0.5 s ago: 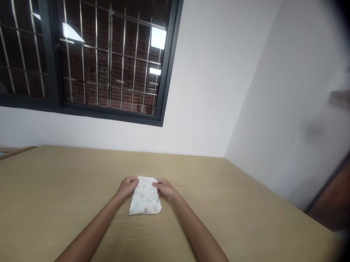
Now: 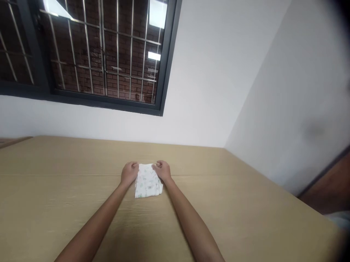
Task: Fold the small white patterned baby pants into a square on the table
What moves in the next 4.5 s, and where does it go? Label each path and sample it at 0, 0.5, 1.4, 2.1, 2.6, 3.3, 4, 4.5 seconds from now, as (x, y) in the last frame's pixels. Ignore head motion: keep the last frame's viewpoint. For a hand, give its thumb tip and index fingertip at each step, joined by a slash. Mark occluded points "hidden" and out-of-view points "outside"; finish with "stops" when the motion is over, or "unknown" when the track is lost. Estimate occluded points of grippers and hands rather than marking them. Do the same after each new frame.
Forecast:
small white patterned baby pants: (148, 181) (148, 179) (150, 181) (150, 181) (148, 186) (142, 185) (144, 187) (143, 188)
left hand: (138, 164)/(139, 165) (154, 172)/(152, 167) (145, 180)/(146, 171) (142, 199)/(148, 192) (139, 203)/(143, 202) (135, 176)/(139, 178) (145, 169)/(146, 168) (145, 176)/(144, 172)
right hand: (154, 165)/(155, 164) (142, 184)/(143, 170) (157, 181)/(154, 172) (155, 199)/(151, 192) (154, 207)/(151, 197) (151, 177)/(151, 180) (142, 175)/(139, 170) (141, 180)/(139, 173)

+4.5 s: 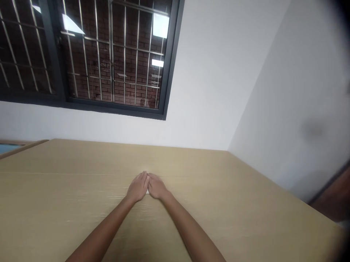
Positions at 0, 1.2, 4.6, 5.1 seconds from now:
small white patterned baby pants: (147, 188) (150, 185) outside outside
left hand: (149, 177)/(148, 173) (141, 175)/(140, 169) outside unknown
right hand: (145, 181)/(143, 174) (159, 174)/(162, 168) outside unknown

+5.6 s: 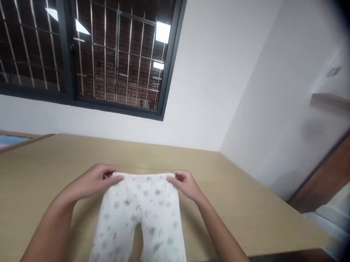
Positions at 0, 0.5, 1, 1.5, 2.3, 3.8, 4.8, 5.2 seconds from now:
small white patterned baby pants: (139, 215) (147, 180) (144, 176) (148, 186) (142, 180) (131, 188) (148, 173) (148, 176)
left hand: (113, 182)/(108, 191) (138, 161)/(131, 163) (135, 159)/(134, 160) (151, 173)/(148, 175) (160, 200)/(166, 200) unknown
right hand: (168, 177)/(174, 184) (160, 164)/(165, 168) (160, 163)/(161, 165) (159, 162)/(160, 164) (160, 161)/(159, 161) (126, 176)/(126, 172) (138, 190)/(129, 186) (140, 189)/(132, 181)

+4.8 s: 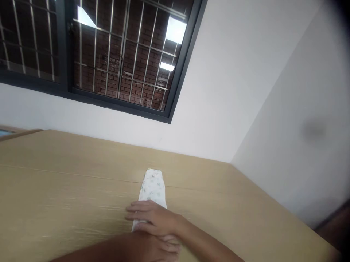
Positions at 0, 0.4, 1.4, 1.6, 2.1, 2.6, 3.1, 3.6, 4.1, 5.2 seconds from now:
small white patterned baby pants: (151, 199) (150, 199) (150, 206) (148, 208) (150, 212) (150, 210) (147, 238) (149, 207) (148, 201) (149, 203)
right hand: (136, 227)/(124, 220) (139, 221)/(128, 208) (149, 172)/(146, 165) (153, 189)/(149, 187) outside/(150, 259) outside/(152, 246) outside (159, 189)/(158, 186) (160, 181)/(159, 176) (155, 196)/(154, 183)

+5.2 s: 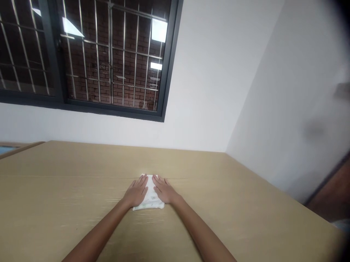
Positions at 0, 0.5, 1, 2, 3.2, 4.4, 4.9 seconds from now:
small white patterned baby pants: (150, 194) (151, 192) (149, 192) (150, 188) (153, 187) (149, 221) outside
left hand: (148, 186)/(148, 177) (144, 185)/(144, 176) (141, 211)/(143, 205) (145, 178)/(147, 180) (151, 184)/(149, 177) (148, 237)/(150, 210) unknown
right hand: (154, 186)/(153, 177) (158, 187)/(158, 177) (156, 212)/(153, 200) (157, 178)/(156, 180) (155, 186)/(154, 177) (155, 224)/(152, 209) unknown

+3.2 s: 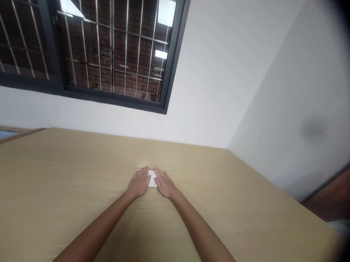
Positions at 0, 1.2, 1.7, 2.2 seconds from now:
small white patterned baby pants: (152, 178) (147, 210) outside outside
left hand: (150, 175)/(148, 168) (145, 224)/(148, 199) unknown
right hand: (154, 178)/(154, 169) (152, 213)/(150, 199) unknown

